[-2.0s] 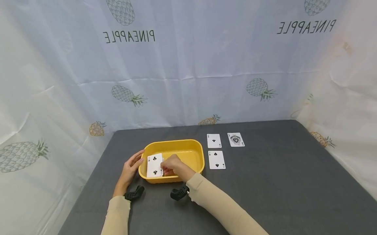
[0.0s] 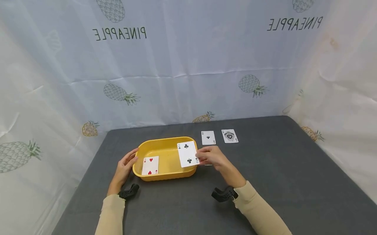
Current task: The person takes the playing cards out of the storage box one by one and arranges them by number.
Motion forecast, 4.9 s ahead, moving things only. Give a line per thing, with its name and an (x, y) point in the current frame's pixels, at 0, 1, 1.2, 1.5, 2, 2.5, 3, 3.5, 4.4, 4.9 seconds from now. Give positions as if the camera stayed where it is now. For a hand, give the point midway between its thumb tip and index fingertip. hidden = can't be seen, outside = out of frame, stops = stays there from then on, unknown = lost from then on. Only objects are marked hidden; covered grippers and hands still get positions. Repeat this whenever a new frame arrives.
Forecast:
two of clubs card: (188, 153) (219, 150) (223, 150) (229, 150) (234, 152) (235, 154) stops
right hand: (196, 157) (227, 154) (231, 154) (236, 155) (243, 156) (244, 158) (245, 159) (246, 159) (210, 154) (189, 156)

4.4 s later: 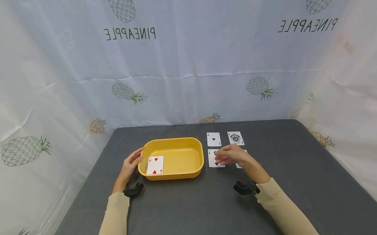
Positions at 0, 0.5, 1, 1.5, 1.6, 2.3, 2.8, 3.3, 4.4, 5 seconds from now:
two of hearts card: (156, 165) (156, 165) (156, 165) (156, 165) (156, 165) (156, 165) (154, 164) (156, 164) (161, 158) (171, 155)
right hand: (216, 156) (194, 157) (178, 161) (169, 163) (168, 164) (161, 164) (158, 167) (163, 165) (167, 160) (177, 156)

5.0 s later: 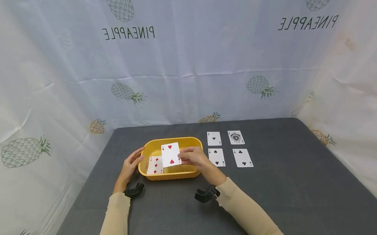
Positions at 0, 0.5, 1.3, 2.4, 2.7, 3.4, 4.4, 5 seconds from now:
two of hearts card: (171, 155) (184, 152) (210, 151) (240, 148) (245, 149) (256, 152) (265, 156) (265, 156)
right hand: (177, 156) (191, 153) (218, 153) (247, 150) (251, 151) (265, 155) (274, 159) (276, 160)

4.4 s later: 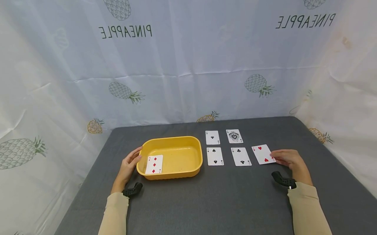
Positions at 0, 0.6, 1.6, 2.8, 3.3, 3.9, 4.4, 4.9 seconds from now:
right hand: (272, 157) (274, 159) (245, 149) (174, 162) (163, 165) (161, 163) (157, 164) (160, 162)

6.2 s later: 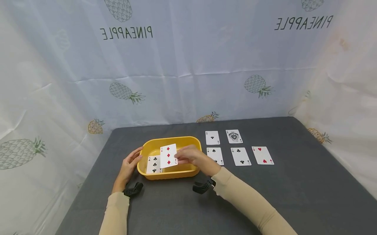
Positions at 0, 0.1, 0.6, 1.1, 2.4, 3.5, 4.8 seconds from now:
three of diamonds card: (168, 155) (170, 155) (185, 161) (210, 175) (218, 183) (219, 178) (219, 178)
right hand: (173, 158) (176, 159) (192, 164) (217, 177) (226, 189) (205, 170) (163, 163)

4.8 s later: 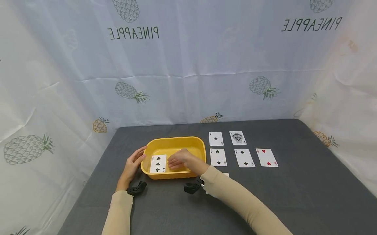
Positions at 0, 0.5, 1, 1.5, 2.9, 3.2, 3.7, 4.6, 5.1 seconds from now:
three of clubs card: (158, 164) (158, 164) (157, 163) (156, 162) (165, 159) (169, 157) (182, 156) (211, 163) (225, 172)
right hand: (167, 162) (165, 161) (164, 161) (161, 163) (170, 160) (175, 159) (189, 156) (217, 164) (231, 174)

